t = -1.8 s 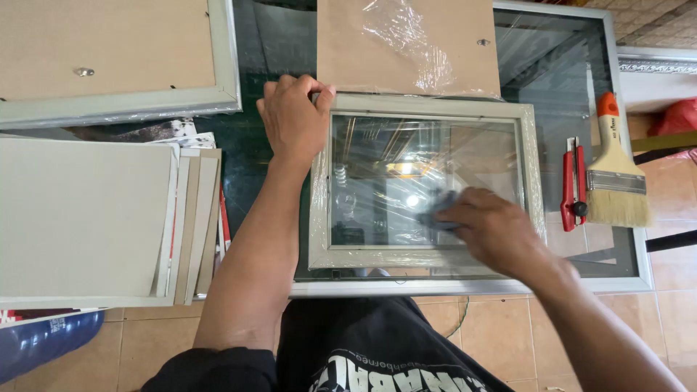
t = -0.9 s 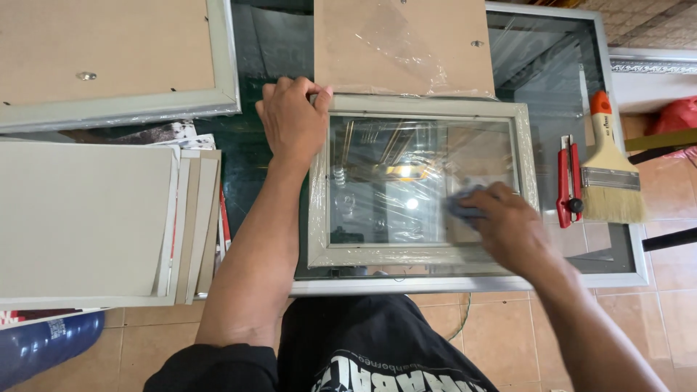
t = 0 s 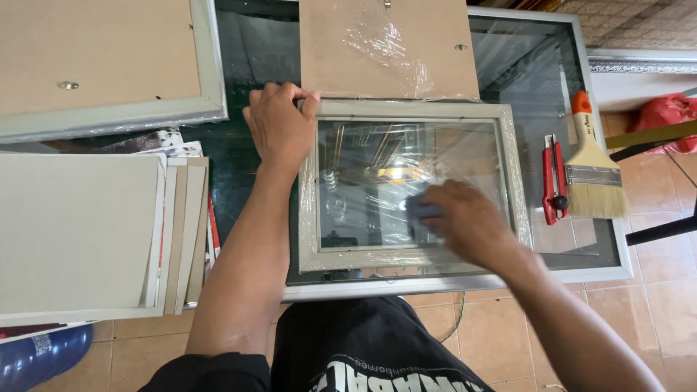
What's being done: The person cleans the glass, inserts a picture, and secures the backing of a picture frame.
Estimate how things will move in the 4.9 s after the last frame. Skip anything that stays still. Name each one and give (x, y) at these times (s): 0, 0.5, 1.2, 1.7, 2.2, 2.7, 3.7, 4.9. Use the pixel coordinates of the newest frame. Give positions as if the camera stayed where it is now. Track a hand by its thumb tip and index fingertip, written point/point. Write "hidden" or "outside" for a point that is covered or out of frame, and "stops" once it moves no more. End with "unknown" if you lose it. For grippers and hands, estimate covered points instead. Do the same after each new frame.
blue-grey cleaning cloth: (423, 212) (334, 189) (370, 169) (483, 152) (325, 140) (342, 167) (488, 176) (336, 209)
right hand: (428, 222)/(426, 205) (339, 202)/(345, 185) (383, 176)/(382, 163) (485, 153)/(494, 145) (337, 141)/(323, 128) (355, 182)/(337, 166) (491, 187)/(485, 163) (353, 218)/(348, 207)

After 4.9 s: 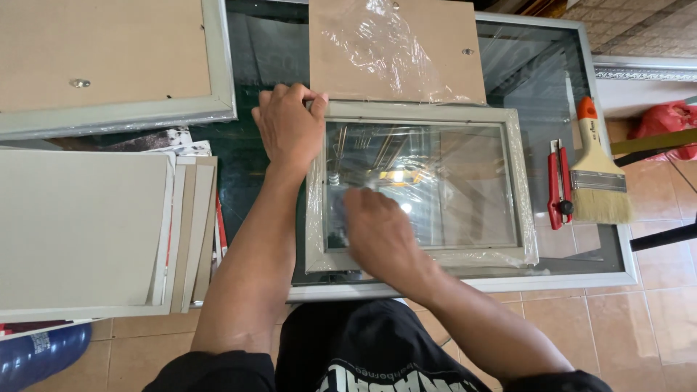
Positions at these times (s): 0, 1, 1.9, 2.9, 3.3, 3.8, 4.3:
blue-grey cleaning cloth: (342, 210) (477, 155) (460, 140) (482, 201) (444, 200) (392, 182) hidden
left hand: (325, 98)/(313, 101) (322, 99)/(312, 103) (323, 100)/(312, 103) (324, 102)/(311, 107) (389, 146)/(381, 128) (376, 191)/(384, 164) (385, 158)/(381, 152)
right hand: (358, 220)/(354, 209) (479, 160)/(490, 148) (468, 140)/(474, 130) (486, 205)/(484, 187) (449, 210)/(450, 193) (463, 164)/(464, 118) (485, 131)/(489, 122)

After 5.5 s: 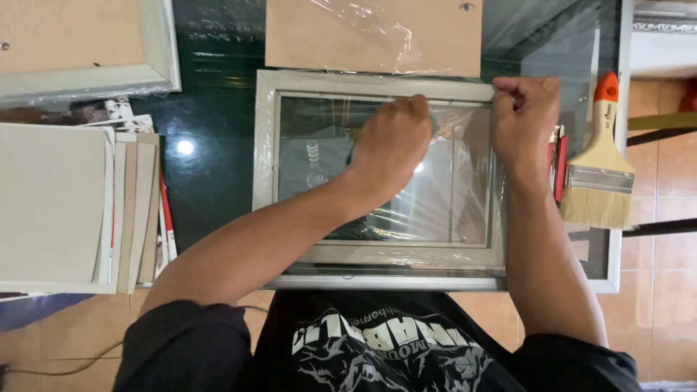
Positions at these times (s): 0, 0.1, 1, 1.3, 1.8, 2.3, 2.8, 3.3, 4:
blue-grey cleaning cloth: (431, 126) (425, 136) (363, 226) (339, 225) (456, 200) (413, 156) (353, 129) (421, 136) (425, 190)
left hand: (412, 125)/(411, 116) (449, 121)/(450, 112) (345, 230)/(358, 223) (310, 229)/(329, 212) (446, 196)/(456, 183) (402, 158)/(409, 136) (330, 123)/(340, 97) (403, 127)/(409, 113) (482, 211)/(489, 201)

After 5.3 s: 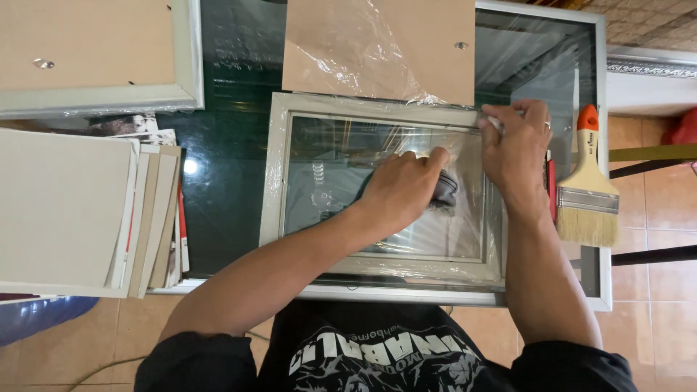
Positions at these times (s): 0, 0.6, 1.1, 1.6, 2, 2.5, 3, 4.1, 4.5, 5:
blue-grey cleaning cloth: (443, 188) (446, 172) (318, 174) (392, 138) (280, 138) (289, 230) (306, 128) (411, 235) (313, 230) (361, 218)
left hand: (426, 186)/(438, 162) (273, 93)/(267, 89) (282, 97)/(275, 94) (280, 96)/(271, 98) (273, 97)/(270, 98) (273, 95)/(270, 96) (278, 96)/(272, 95) (283, 93)/(270, 96) stops
right hand: (484, 124)/(488, 108) (463, 191)/(459, 150) (326, 193)/(325, 179) (392, 150)/(396, 144) (290, 139)/(282, 127) (316, 254)/(287, 243) (316, 145)/(308, 129) (427, 243)/(402, 225) (342, 242)/(321, 226) (367, 244)/(366, 222)

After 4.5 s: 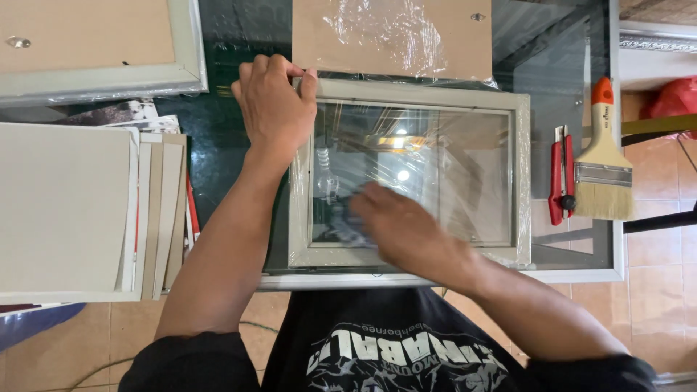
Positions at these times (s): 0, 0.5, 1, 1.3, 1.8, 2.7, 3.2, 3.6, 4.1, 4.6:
blue-grey cleaning cloth: (351, 220) (396, 206) (458, 192) (369, 173) (492, 146) (332, 234) (394, 130) (461, 135) (447, 147) (325, 165)
right hand: (380, 232)/(359, 216) (404, 232)/(401, 210) (479, 203)/(465, 185) (378, 197)/(365, 167) (501, 156)/(502, 136) (361, 244)/(322, 237) (406, 145)/(387, 121) (471, 140)/(470, 131) (446, 164)/(440, 142) (329, 204)/(321, 167)

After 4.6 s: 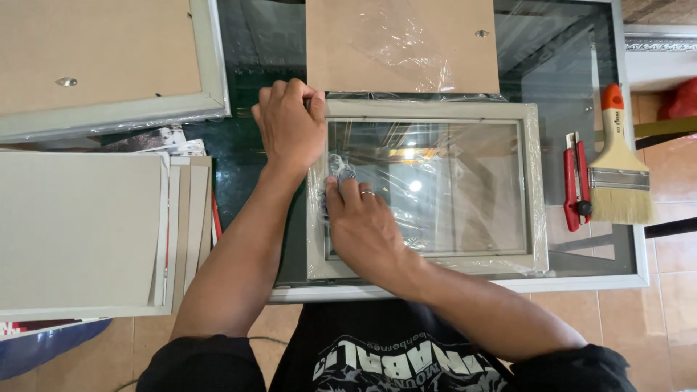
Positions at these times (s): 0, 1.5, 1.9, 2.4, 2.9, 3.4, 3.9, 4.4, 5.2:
blue-grey cleaning cloth: (339, 177) (519, 219) (364, 199) (408, 230) (503, 170) (380, 132) (324, 247) (386, 209) (334, 122)
left hand: (321, 95)/(312, 98) (322, 97)/(314, 100) (320, 94)/(312, 90) (394, 239)/(400, 211) (329, 204)/(313, 178) (314, 203)/(294, 176) (301, 198)/(288, 174) (404, 256)/(380, 222) (336, 150)/(336, 129)
right hand: (344, 214)/(335, 179) (528, 237)/(513, 202) (377, 230)/(361, 198) (413, 242)/(412, 215) (502, 180)/(510, 163) (398, 149)/(392, 131) (348, 252)/(333, 243) (401, 226)/(399, 212) (507, 114)/(513, 97)

